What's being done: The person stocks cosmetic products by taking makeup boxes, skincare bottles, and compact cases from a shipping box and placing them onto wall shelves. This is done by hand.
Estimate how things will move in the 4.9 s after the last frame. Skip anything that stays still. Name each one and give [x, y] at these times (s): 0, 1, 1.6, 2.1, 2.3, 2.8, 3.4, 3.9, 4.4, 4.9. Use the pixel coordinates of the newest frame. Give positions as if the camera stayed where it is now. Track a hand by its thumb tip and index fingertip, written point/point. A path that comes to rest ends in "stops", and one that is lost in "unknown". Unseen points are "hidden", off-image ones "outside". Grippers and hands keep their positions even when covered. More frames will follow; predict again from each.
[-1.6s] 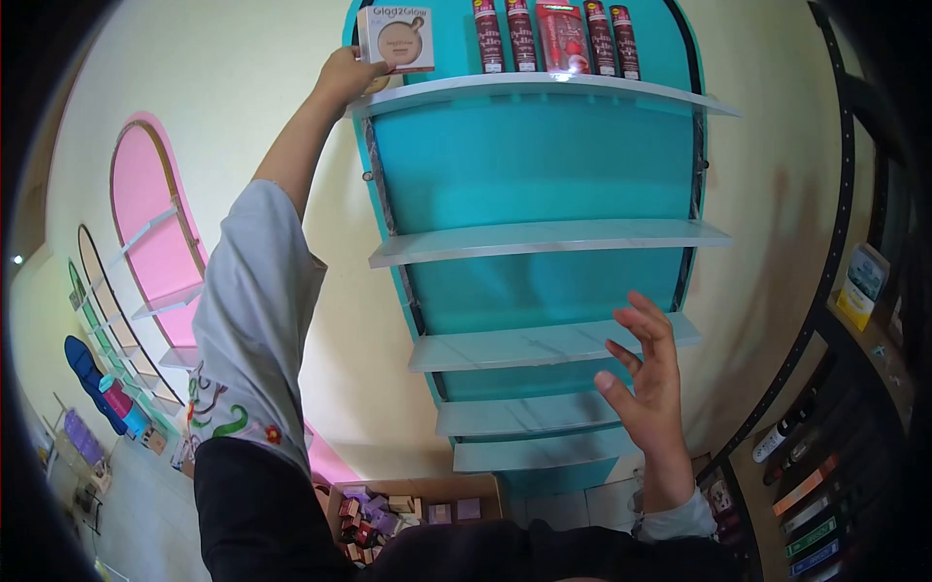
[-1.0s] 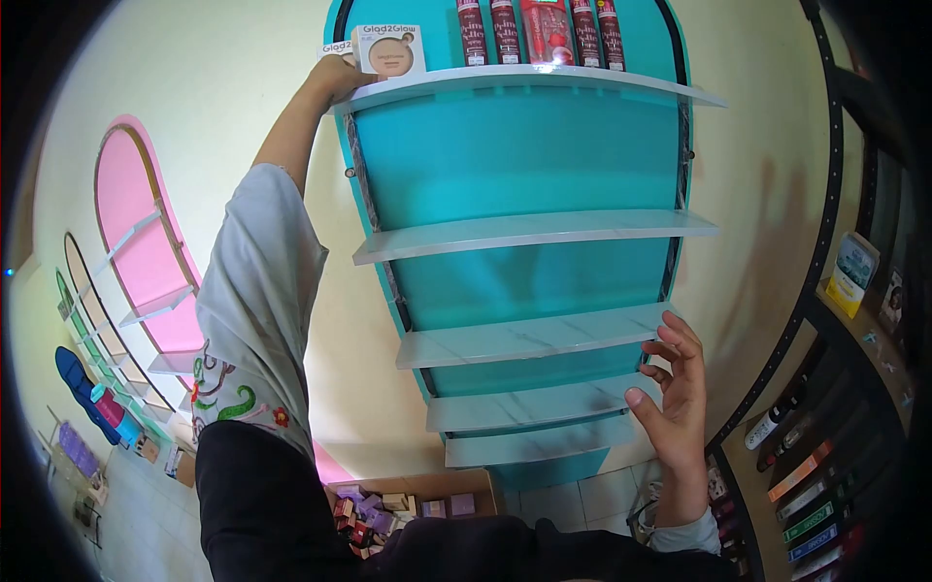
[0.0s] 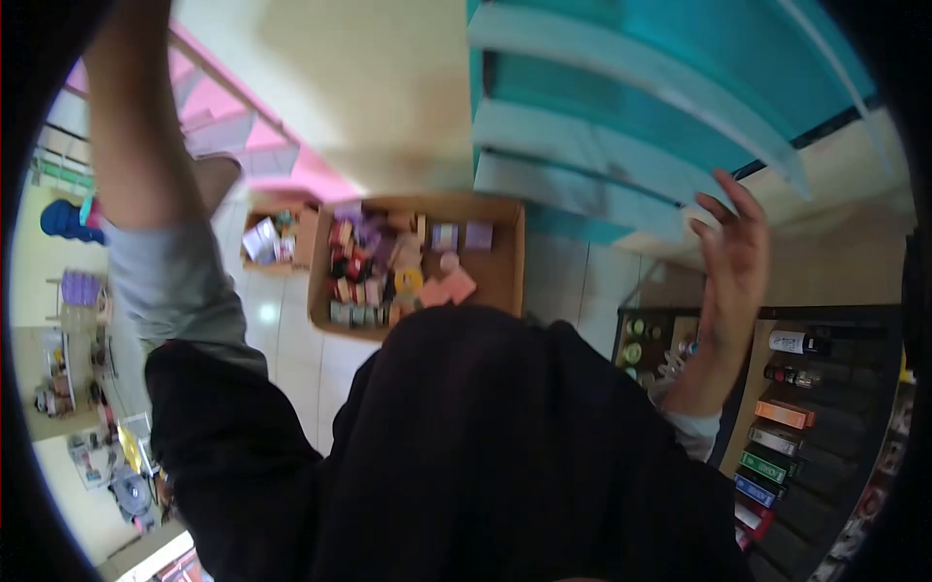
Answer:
pink Glad2Glow box: [459, 285] [462, 287] [465, 289] [451, 262] [453, 263] [453, 264] [444, 265] [534, 208] [599, 151] hidden
pink Glad2Glow box: [434, 294] [434, 294] [436, 297] [444, 283] [447, 287] [453, 287] [446, 286] [491, 231] [515, 165] [552, 157]
pink Glad2Glow box: hidden hidden hidden hidden [408, 322] [410, 326] [431, 309] [480, 255] [497, 177] [555, 187]
right hand: [704, 231]/[728, 182] [467, 297]/[478, 275] [462, 292]/[476, 281] [459, 263]/[453, 266] [461, 262]/[454, 268] [463, 262]/[453, 268] [462, 257]/[437, 269] [567, 207]/[517, 216] [631, 173]/[614, 123] unknown

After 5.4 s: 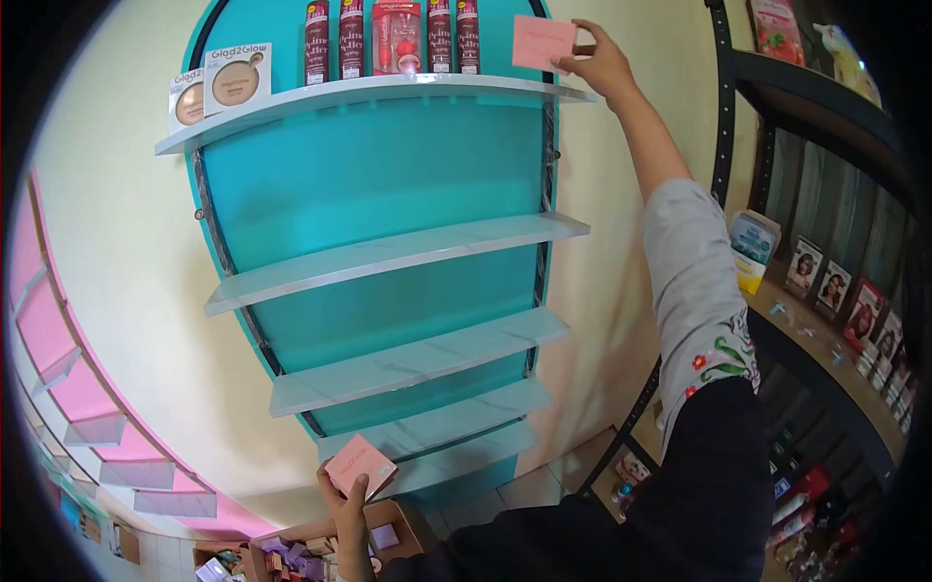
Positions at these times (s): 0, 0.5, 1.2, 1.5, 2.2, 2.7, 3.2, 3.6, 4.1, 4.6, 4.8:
pink Glad2Glow box: [543, 44] [521, 60] stops
pink Glad2Glow box: [360, 469] [368, 468] [460, 348] [518, 305] [600, 59] [557, 66] [554, 69] [548, 63] stops
pink Glad2Glow box: hidden hidden [429, 313] [475, 339] [433, 374] [430, 375] [414, 382] [409, 390] [402, 401] stops
left hand: [362, 477]/[337, 461] [371, 476]/[344, 461] [479, 380]/[403, 321] [540, 350]/[472, 282] [436, 383]/[400, 347] [433, 384]/[398, 351] [417, 387]/[383, 360] unknown
right hand: [554, 62]/[575, 24] [532, 77]/[540, 47] [502, 385]/[485, 317] [553, 314]/[534, 280] [606, 65]/[622, 59] [558, 78]/[574, 64] [540, 58]/[557, 52] [529, 72]/[544, 61] [555, 63]/[572, 59] [547, 72]/[555, 75] [551, 67]/[560, 66]

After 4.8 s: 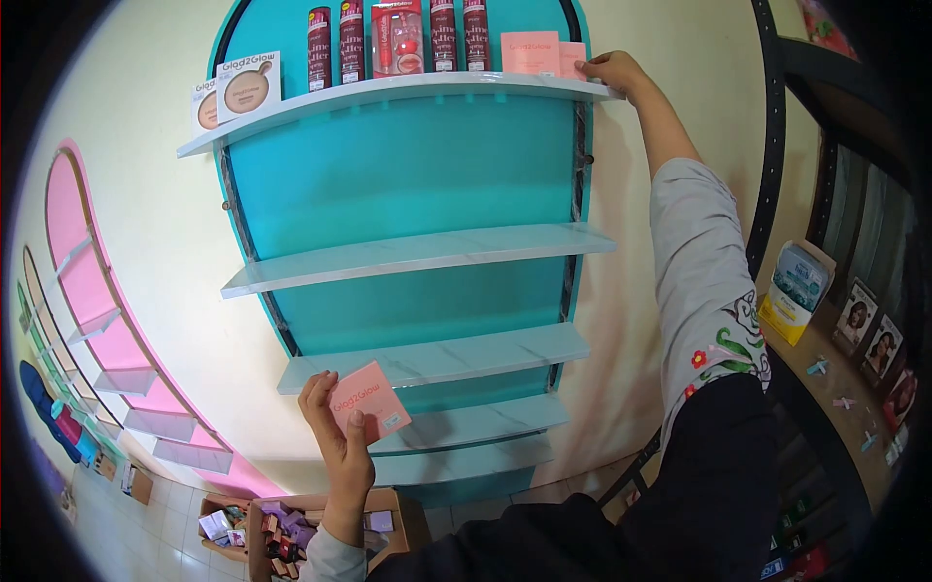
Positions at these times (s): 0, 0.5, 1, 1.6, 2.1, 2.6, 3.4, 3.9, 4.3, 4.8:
pink Glad2Glow box: [530, 54] [530, 54] [530, 54] [530, 54] [530, 54] [530, 54] [530, 54] [508, 50] stops
pink Glad2Glow box: [368, 404] [432, 330] [624, 52] [581, 58] stops
left hand: [357, 411]/[333, 378] [434, 365]/[366, 291] [443, 389]/[369, 316] [424, 388]/[353, 323] [414, 387]/[347, 325] [378, 383]/[313, 324] [284, 80]/[250, 59] [298, 79]/[260, 56] [273, 96]/[236, 71] [251, 106]/[219, 87]
right hand: [578, 61]/[591, 61] [468, 346]/[451, 255] [632, 58]/[644, 40] [587, 63]/[602, 41] [585, 62]/[601, 40] [575, 40]/[597, 21] outside [492, 58]/[517, 41] [478, 69]/[509, 52] [479, 59]/[510, 49]

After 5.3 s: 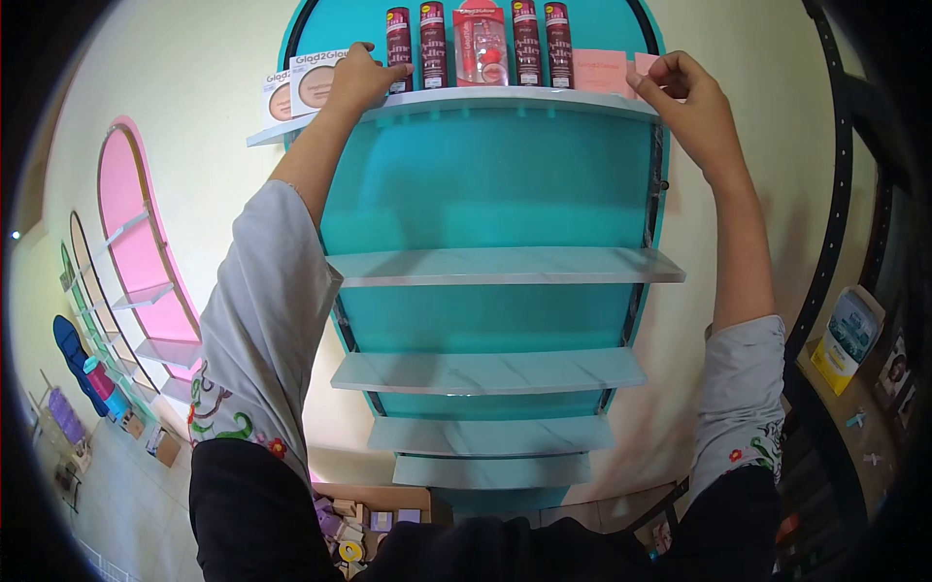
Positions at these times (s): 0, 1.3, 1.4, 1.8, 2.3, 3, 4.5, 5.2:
left hand: [409, 70]/[367, 50] [437, 85]/[404, 71] [434, 85]/[402, 72] [438, 83]/[402, 66] [515, 73]/[464, 50] [497, 77]/[461, 54] [532, 73]/[512, 57] [526, 66]/[488, 44]
right hand: [631, 78]/[653, 80] [705, 80]/[718, 87] [709, 80]/[720, 85] [730, 88]/[739, 93] [764, 116]/[770, 120] [775, 130]/[779, 135] [552, 86]/[577, 71] [689, 89]/[715, 82]

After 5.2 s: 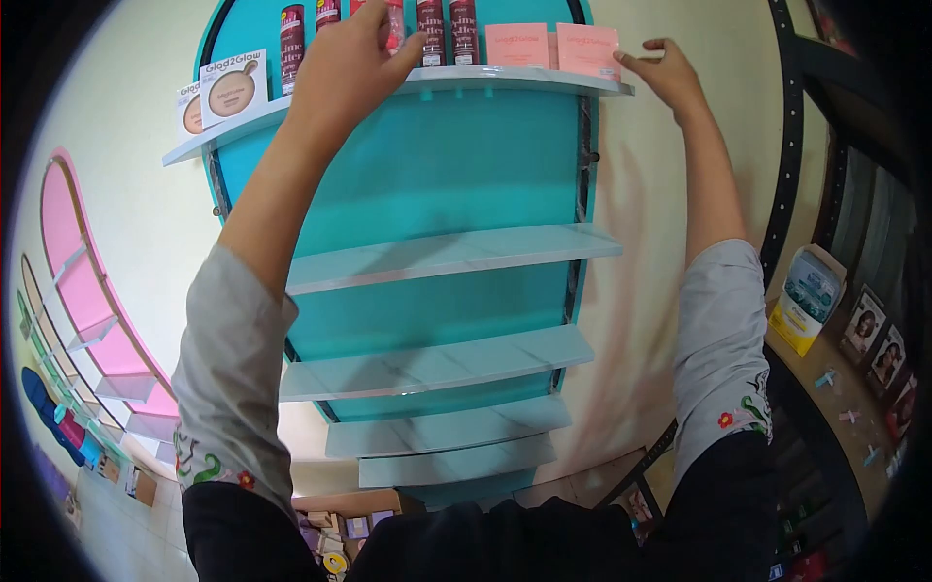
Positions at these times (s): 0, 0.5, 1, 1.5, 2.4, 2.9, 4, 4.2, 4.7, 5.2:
purple Kuromi box: hidden hidden hidden hidden hidden hidden [321, 521] [334, 500] [412, 472] [516, 355]
purple Kuromi box: hidden hidden hidden hidden hidden hidden [299, 516] [318, 526] [332, 509] [280, 439]
left hand: [426, 44]/[386, 27] [287, 295]/[257, 318] [249, 526]/[249, 538] [299, 578]/[289, 573] [298, 558]/[281, 547] [304, 534]/[286, 519] [308, 552]/[292, 512] [321, 536]/[314, 504] [337, 522]/[331, 500] [296, 433]/[269, 409]
right hand: [616, 55]/[647, 48] [623, 71]/[638, 64] [448, 413]/[449, 423] [359, 553]/[358, 549] [377, 568]/[381, 564] [378, 574]/[384, 570] [328, 520]/[331, 508] [336, 520]/[348, 493] [418, 485]/[437, 454] [527, 365]/[548, 324]

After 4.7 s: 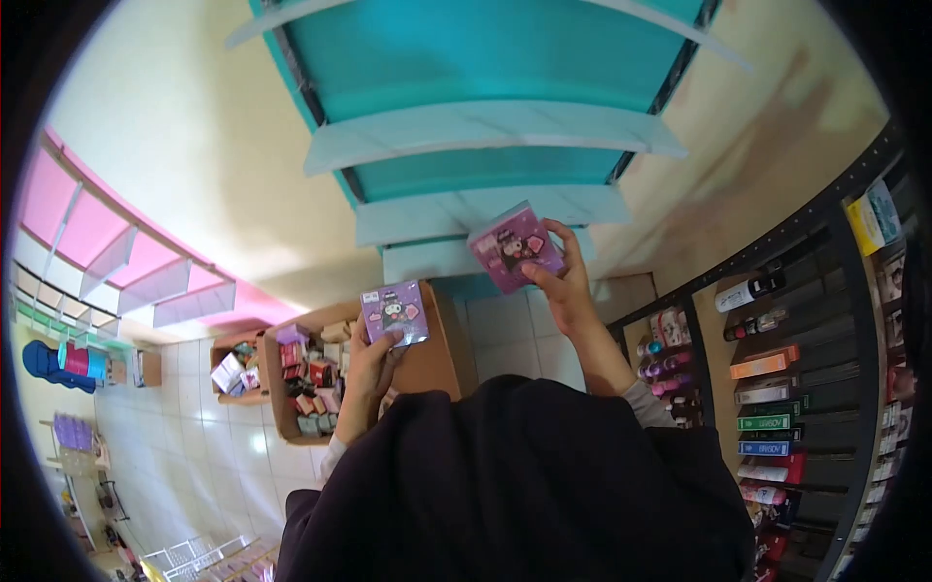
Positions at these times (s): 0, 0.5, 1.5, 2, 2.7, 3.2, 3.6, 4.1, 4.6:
purple Kuromi box: [515, 247] [705, 114] outside outside outside outside outside outside outside
purple Kuromi box: [395, 314] [475, 138] outside outside outside outside outside outside outside
left hand: [398, 331]/[385, 301] [395, 178]/[344, 142] outside outside outside outside outside outside outside
right hand: [529, 264]/[545, 223] [720, 129]/[739, 98] outside outside outside outside outside outside outside

